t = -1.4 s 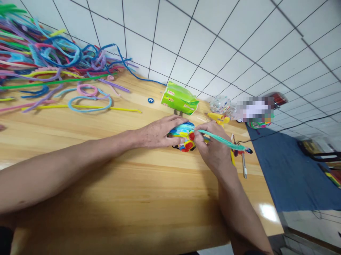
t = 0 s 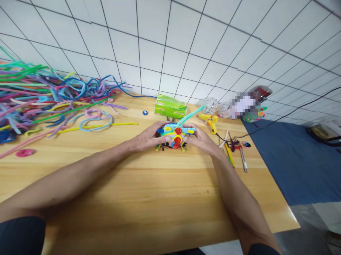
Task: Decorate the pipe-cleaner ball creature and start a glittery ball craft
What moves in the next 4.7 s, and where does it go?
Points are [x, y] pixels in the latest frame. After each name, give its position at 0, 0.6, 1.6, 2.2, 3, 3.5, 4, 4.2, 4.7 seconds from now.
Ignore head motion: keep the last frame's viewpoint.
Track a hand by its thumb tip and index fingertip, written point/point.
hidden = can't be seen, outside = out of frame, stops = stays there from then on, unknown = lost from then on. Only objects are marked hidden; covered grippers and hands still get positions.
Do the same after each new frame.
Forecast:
colorful pipe-cleaner ball creature with green loop: [175, 135] [176, 134] [175, 129] [176, 127] [177, 131] [177, 132] [177, 132] [177, 132] [176, 126]
left hand: [172, 139]/[171, 123] [169, 144]/[170, 129] [172, 142]/[172, 122] [172, 142]/[173, 122] [174, 146]/[174, 126] [175, 147]/[174, 126] [175, 146]/[173, 125] [174, 146]/[173, 123] [174, 146]/[171, 115]
right hand: [182, 139]/[181, 129] [183, 134]/[181, 129] [195, 124]/[187, 129] [196, 122]/[187, 126] [198, 78]/[199, 91] [196, 78]/[199, 94] [194, 76]/[200, 93] [196, 72]/[202, 91] [199, 66]/[202, 84]

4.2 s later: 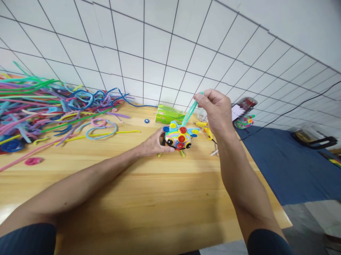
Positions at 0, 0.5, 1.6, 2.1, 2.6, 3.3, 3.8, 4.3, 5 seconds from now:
colorful pipe-cleaner ball creature with green loop: [179, 138] [178, 134] [187, 123] [197, 98] [192, 94] [181, 107] [185, 122] [183, 120] [177, 121]
left hand: [176, 151]/[174, 131] [175, 151]/[172, 123] [160, 125]/[163, 120] [160, 131]/[161, 133] [162, 135]/[162, 137] [160, 134]/[160, 134] [160, 130]/[159, 131] [150, 113]/[158, 105] [168, 129]/[171, 108]
right hand: [195, 91]/[200, 105] [197, 87]/[199, 100] [221, 53]/[224, 66] [242, 5]/[244, 4] outside outside/[228, 12] [222, 15]/[217, 22] [220, 22]/[220, 26] [183, 45]/[194, 54]

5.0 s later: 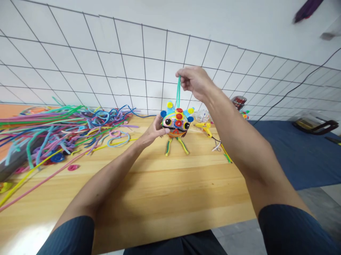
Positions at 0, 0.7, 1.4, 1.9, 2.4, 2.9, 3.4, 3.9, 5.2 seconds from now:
left hand: [171, 129]/[171, 114] [165, 125]/[173, 124] [171, 134]/[175, 121] [169, 127]/[169, 120] [170, 128]/[170, 119] [162, 122]/[169, 126] unknown
right hand: [173, 72]/[181, 76] [176, 84]/[179, 84] [178, 85]/[179, 86] [194, 98]/[194, 101] [177, 133]/[180, 131] [180, 134]/[183, 134] stops

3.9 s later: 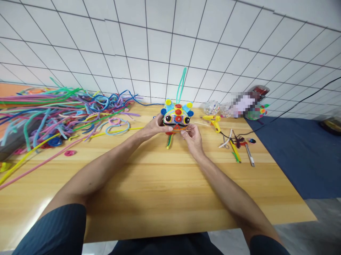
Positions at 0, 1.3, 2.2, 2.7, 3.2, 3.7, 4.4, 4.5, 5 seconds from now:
colorful pipe-cleaner ball creature with green loop: [177, 119] [175, 118] [177, 119] [181, 107] [178, 124] [181, 120] [181, 130] stops
left hand: [174, 129]/[177, 114] [174, 130]/[174, 115] [177, 134]/[177, 114] [159, 113]/[164, 118] [162, 116]/[165, 122] [163, 117]/[166, 124] [171, 132]/[175, 122] [171, 130]/[173, 128] [174, 132]/[176, 126]
right hand: [181, 130]/[185, 127] [183, 129]/[187, 129] [185, 68]/[189, 78] [200, 47]/[199, 60] [187, 88]/[189, 97] [190, 85]/[192, 93] [189, 92]/[190, 98] [189, 93]/[190, 98] [196, 122]/[198, 121]

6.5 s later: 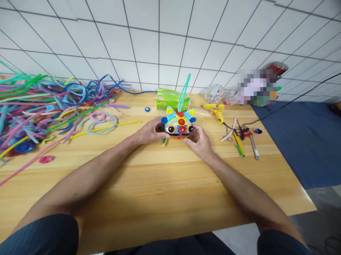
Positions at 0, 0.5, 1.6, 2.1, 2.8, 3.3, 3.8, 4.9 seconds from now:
left hand: [171, 137]/[169, 128] [172, 141]/[172, 126] [125, 87]/[143, 105] unknown
right hand: [183, 139]/[189, 127] [182, 140]/[189, 129] [195, 133]/[197, 127] [196, 132]/[196, 129] [195, 132]/[195, 128] [196, 133]/[196, 129] [195, 132]/[196, 129] [193, 132]/[194, 129]

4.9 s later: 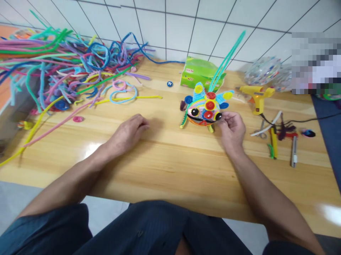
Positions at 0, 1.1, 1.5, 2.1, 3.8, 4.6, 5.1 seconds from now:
left hand: [148, 126]/[147, 130] [188, 141]/[184, 136] [203, 153]/[193, 153] [197, 149]/[186, 150] [207, 176]/[195, 173] [193, 129]/[178, 103] [192, 126]/[181, 97]
right hand: [219, 119]/[221, 116] [225, 118]/[224, 115] [227, 119]/[225, 118] [207, 145]/[205, 143] [239, 106]/[232, 109] [240, 105]/[231, 109] [237, 106]/[229, 112]

